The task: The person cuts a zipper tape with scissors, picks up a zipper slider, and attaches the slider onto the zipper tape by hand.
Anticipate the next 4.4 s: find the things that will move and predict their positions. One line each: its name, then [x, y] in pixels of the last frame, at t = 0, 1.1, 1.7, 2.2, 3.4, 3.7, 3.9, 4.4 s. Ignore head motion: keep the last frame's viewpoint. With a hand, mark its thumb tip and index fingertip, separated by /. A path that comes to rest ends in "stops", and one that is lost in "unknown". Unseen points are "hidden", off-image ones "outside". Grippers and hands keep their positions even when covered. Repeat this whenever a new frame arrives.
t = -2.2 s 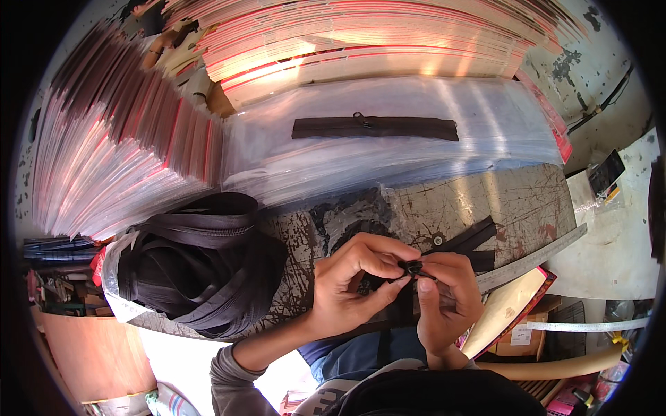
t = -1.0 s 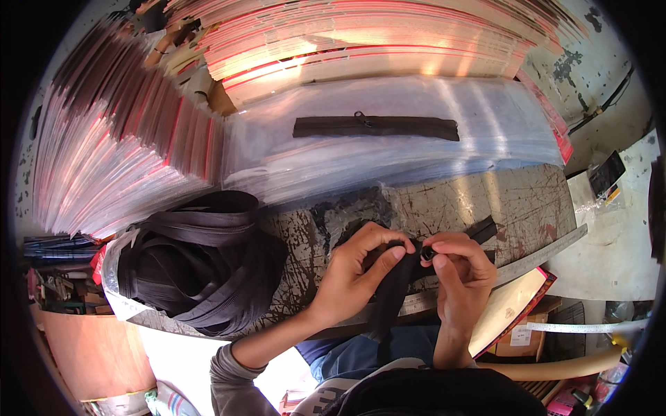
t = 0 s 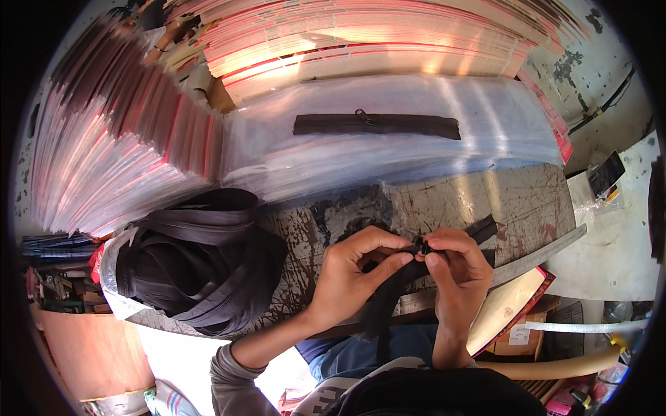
black zipper tape piece: [387, 294] [383, 298] [389, 300] [399, 318] [407, 312] [409, 311] [412, 311] [428, 307]
small black zipper slider: [424, 248] [418, 253] [418, 275] [397, 307] [418, 304] [418, 301] [420, 303] [420, 308]
left hand: [402, 261]/[406, 247] [407, 262]/[405, 250] [404, 270]/[407, 258] [392, 302]/[391, 292] [407, 311]/[405, 297] [409, 310]/[407, 296] [407, 313]/[408, 298] [411, 317]/[410, 301]
right hand: [427, 259]/[433, 240] [427, 261]/[427, 251] [424, 272]/[432, 244] [419, 308]/[422, 296] [423, 293]/[425, 288] [421, 292]/[425, 285] [418, 295]/[424, 286] [425, 292]/[425, 290]

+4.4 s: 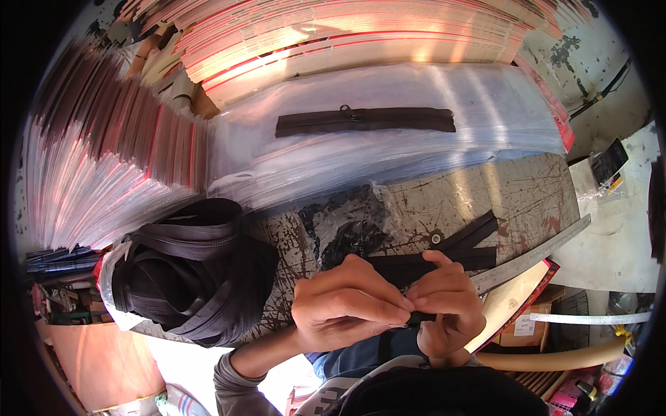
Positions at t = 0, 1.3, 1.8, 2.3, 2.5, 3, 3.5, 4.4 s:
black zipper tape piece: [421, 317] [416, 315] [411, 316] [414, 315] [421, 315] [401, 322] [414, 314] [393, 312]
small black zipper slider: [413, 318] [415, 319] hidden hidden hidden [412, 323] [410, 313] [406, 297]
left hand: [404, 327]/[401, 314] [401, 324]/[402, 311] [395, 334]/[404, 326] [400, 334]/[407, 321] [400, 334]/[406, 322] [399, 328]/[405, 335] [398, 326]/[394, 324] [393, 304]/[388, 292]
right hand: [419, 300]/[418, 299] [410, 300]/[420, 304] [408, 312]/[419, 310] [409, 312]/[422, 314] [409, 321]/[423, 322] [405, 324]/[422, 324] [413, 311]/[413, 319] [401, 300]/[411, 291]

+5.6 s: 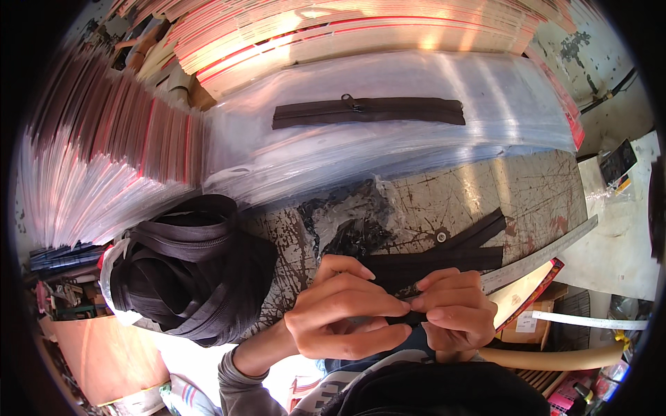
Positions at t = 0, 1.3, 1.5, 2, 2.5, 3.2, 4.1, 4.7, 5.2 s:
black zipper tape piece: [409, 319] [409, 325] [408, 323] [410, 324] [410, 325] [414, 323] [410, 331] [413, 338] [414, 332]
left hand: [399, 328]/[400, 335] [395, 340]/[389, 324] [394, 338]/[389, 322] [397, 336]/[395, 331] [401, 333]/[402, 340] [397, 339]/[407, 327] [385, 345]/[403, 334] [395, 345]/[403, 331] [399, 345]/[402, 328]
right hand: [414, 316]/[428, 314] [416, 317]/[439, 318] [417, 316]/[440, 318] [413, 322]/[428, 328] [411, 328]/[417, 334] [409, 332]/[421, 328] [411, 337]/[415, 331] [426, 338]/[416, 326] [418, 332]/[435, 326]

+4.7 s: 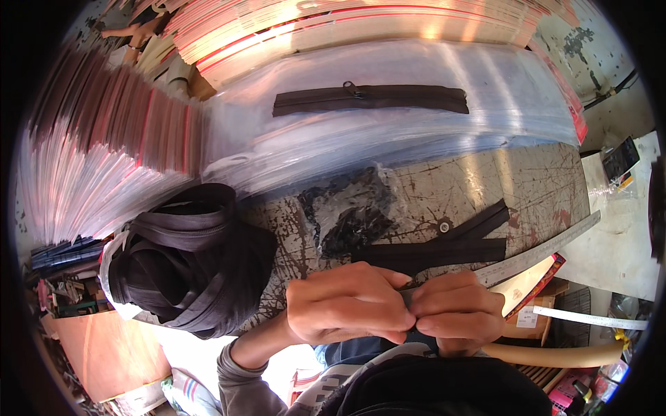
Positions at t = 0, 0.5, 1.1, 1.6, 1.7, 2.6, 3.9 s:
black zipper tape piece: [414, 331] [415, 324] [402, 303] [392, 316] [390, 318] [379, 308] [387, 296]
small black zipper slider: hidden [414, 324] hidden hidden hidden [397, 292] [397, 278]
left hand: [396, 338]/[405, 324] [400, 338]/[403, 320] [400, 320]/[387, 302] [400, 309]/[393, 288] [400, 308]/[393, 287] [388, 284]/[387, 278] [383, 254]/[385, 253]
right hand: [427, 331]/[418, 318] [420, 324]/[437, 318] [399, 309]/[405, 316] [393, 308]/[408, 297] [397, 304]/[409, 294] [411, 303]/[406, 294] [400, 279]/[402, 269]

